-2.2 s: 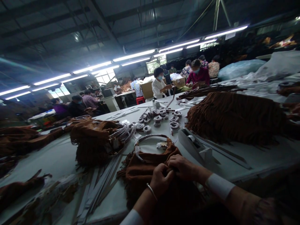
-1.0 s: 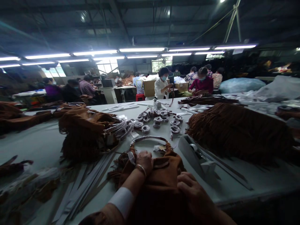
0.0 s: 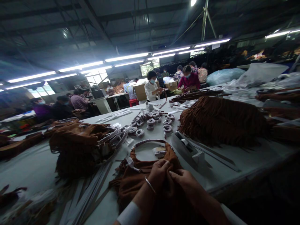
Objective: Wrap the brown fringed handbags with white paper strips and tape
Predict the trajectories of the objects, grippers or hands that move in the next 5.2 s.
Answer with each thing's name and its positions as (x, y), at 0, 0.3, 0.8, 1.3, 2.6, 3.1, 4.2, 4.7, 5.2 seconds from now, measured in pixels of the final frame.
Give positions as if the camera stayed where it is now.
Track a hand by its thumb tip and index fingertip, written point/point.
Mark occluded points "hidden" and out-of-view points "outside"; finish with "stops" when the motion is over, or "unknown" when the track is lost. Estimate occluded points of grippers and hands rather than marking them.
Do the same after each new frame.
brown fringed handbag: (149, 182) (149, 183) (154, 184) (153, 184) (153, 195) (150, 203) (150, 202) (149, 200) (154, 196)
left hand: (171, 161)/(170, 167) (171, 163)/(170, 171) (159, 162)/(156, 165) (153, 162)/(151, 164) outside/(129, 204) outside/(139, 203) (140, 208)/(136, 209) outside/(142, 217) (146, 201)/(140, 200)
right hand: (168, 172)/(168, 175) (169, 174)/(168, 174) (171, 179)/(170, 175) (179, 177)/(182, 178) (182, 184)/(176, 180) (168, 203)/(161, 194) (156, 202)/(161, 207) (174, 209)/(173, 209) (166, 189)/(171, 192)

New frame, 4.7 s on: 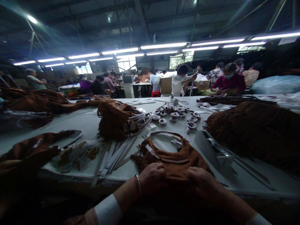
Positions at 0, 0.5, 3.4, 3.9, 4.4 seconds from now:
left hand: (168, 189)/(164, 179) (166, 172)/(160, 169) (167, 161)/(167, 158) (144, 170)/(147, 165) (153, 164)/(147, 167)
right hand: (193, 186)/(192, 184) (185, 170)/(189, 174) (173, 175)/(173, 176) (172, 176)/(175, 181) (172, 176)/(175, 182)

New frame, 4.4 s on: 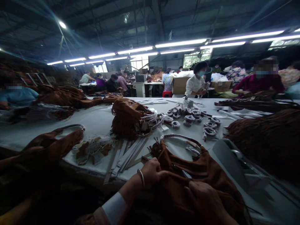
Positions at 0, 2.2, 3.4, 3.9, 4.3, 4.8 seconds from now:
brown fringed handbag: (190, 182) hidden hidden hidden (184, 173) (180, 174)

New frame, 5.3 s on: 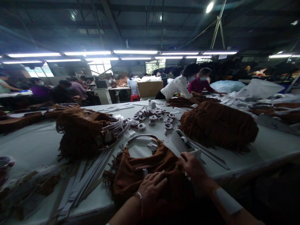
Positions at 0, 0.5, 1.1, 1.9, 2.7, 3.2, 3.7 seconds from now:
left hand: (165, 205)/(167, 179) (175, 203)/(170, 175) (181, 186)/(176, 179) (180, 183)/(177, 180) (180, 184)/(177, 179) (166, 195)/(160, 182) (165, 197)/(160, 182)

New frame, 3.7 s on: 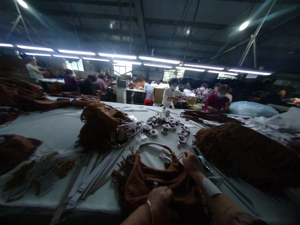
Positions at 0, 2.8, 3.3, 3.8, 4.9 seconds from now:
brown fringed handbag: (158, 186) (166, 158) (173, 162) (161, 172) (161, 197)

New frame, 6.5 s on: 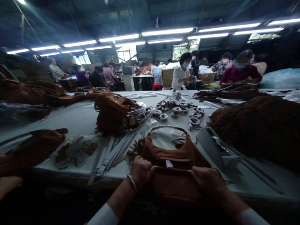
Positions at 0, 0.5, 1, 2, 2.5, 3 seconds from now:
left hand: (156, 167)/(149, 172) (166, 164)/(165, 166) (171, 157)/(171, 157) (170, 177)/(168, 171) (175, 195)/(177, 174) (178, 158)/(176, 156)
right hand: (190, 171)/(196, 178) (190, 172)/(196, 178) (190, 170)/(195, 177) (189, 171)/(194, 177) (175, 174)/(173, 161) (174, 173)/(173, 160)

